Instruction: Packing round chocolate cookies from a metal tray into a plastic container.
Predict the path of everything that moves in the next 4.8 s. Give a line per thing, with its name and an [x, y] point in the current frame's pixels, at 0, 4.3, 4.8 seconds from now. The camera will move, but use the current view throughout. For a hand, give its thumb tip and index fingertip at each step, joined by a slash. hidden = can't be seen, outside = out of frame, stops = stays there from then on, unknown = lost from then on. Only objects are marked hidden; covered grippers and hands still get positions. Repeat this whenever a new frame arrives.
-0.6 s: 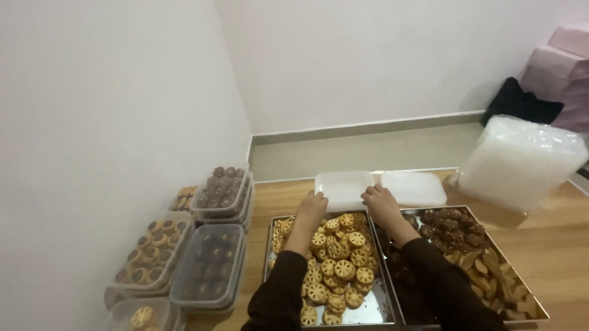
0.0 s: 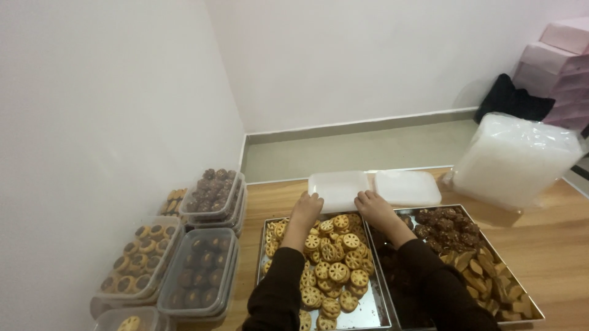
clear plastic container: [338, 191] hidden outside
right hand: [363, 207]/[358, 201] outside/[533, 325] [428, 300]/[433, 293]

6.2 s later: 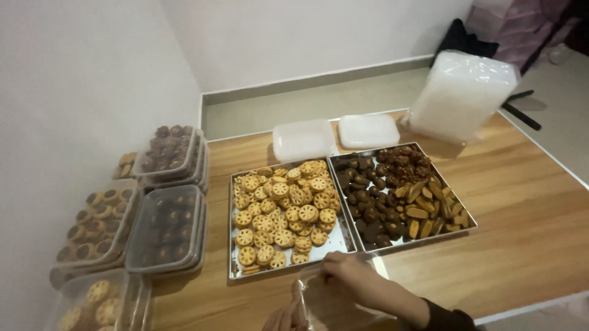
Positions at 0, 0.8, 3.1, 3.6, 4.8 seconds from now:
round chocolate cookie: [329, 278] [321, 287] [314, 277] stops
left hand: [299, 317]/[297, 294] [305, 318]/[301, 295] outside [305, 269]/[308, 260] [306, 267]/[306, 258]
right hand: [334, 281]/[322, 280] [330, 286]/[322, 278] [416, 269]/[412, 257] [411, 233]/[408, 222] [366, 249]/[365, 232]

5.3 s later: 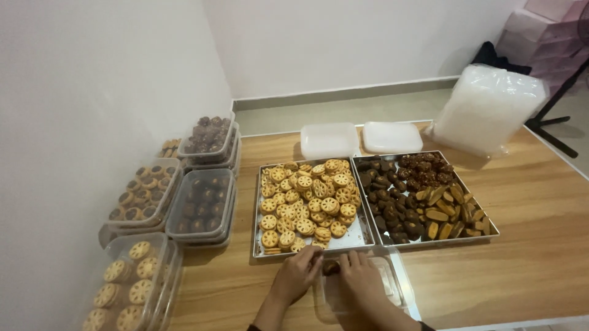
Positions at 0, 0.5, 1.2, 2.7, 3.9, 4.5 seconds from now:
round chocolate cookie: [368, 252] [352, 268] [345, 267] stops
round chocolate cookie: hidden hidden hidden hidden [393, 217] [364, 269]
right hand: [353, 276]/[345, 258] [356, 274]/[348, 264] [348, 272]/[346, 264] [393, 215]/[388, 205] [390, 222]/[390, 213] [366, 267]/[362, 259]

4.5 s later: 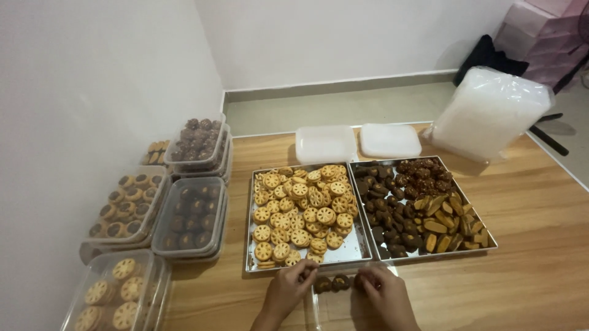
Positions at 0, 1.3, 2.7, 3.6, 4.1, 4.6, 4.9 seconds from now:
right hand: [362, 280]/[358, 271] [361, 287]/[360, 277] [342, 290]/[355, 276] [345, 289]/[355, 278] [424, 250]/[421, 243] [407, 249]/[414, 235] [406, 249]/[416, 239]

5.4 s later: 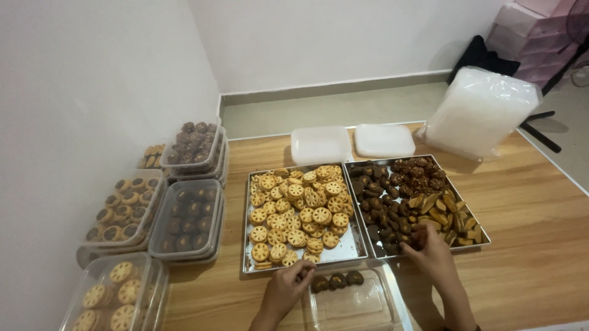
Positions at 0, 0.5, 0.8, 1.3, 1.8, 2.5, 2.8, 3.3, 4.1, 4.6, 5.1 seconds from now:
round chocolate cookie: [416, 239] [388, 259] [381, 268] [376, 283] [375, 290] [374, 290] [373, 293] [374, 298] [375, 295] [373, 279] [370, 277]
right hand: [402, 249]/[412, 234] [384, 274]/[391, 252] [379, 283]/[386, 258] [369, 294]/[370, 267] [369, 294]/[378, 270] [388, 304]/[375, 270] [375, 299]/[374, 274] [389, 296]/[374, 273] [387, 303]/[369, 292] [388, 300]/[372, 278] [388, 289]/[371, 270]

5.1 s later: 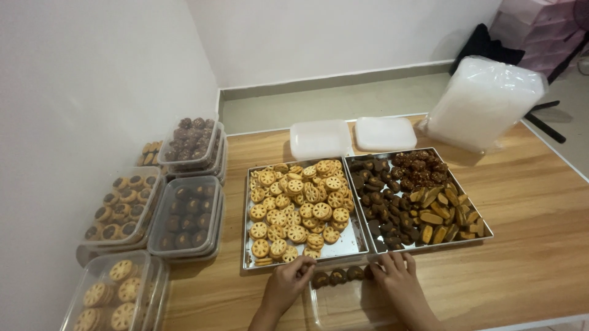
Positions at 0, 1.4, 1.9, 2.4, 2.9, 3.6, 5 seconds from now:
round chocolate cookie: hidden hidden hidden hidden hidden [375, 232] [350, 284]
right hand: [389, 284]/[372, 265] [379, 282]/[371, 266] [378, 283]/[372, 264] [377, 279]/[373, 264] [416, 251]/[417, 236] [376, 240]/[370, 217] [359, 288]/[353, 279]

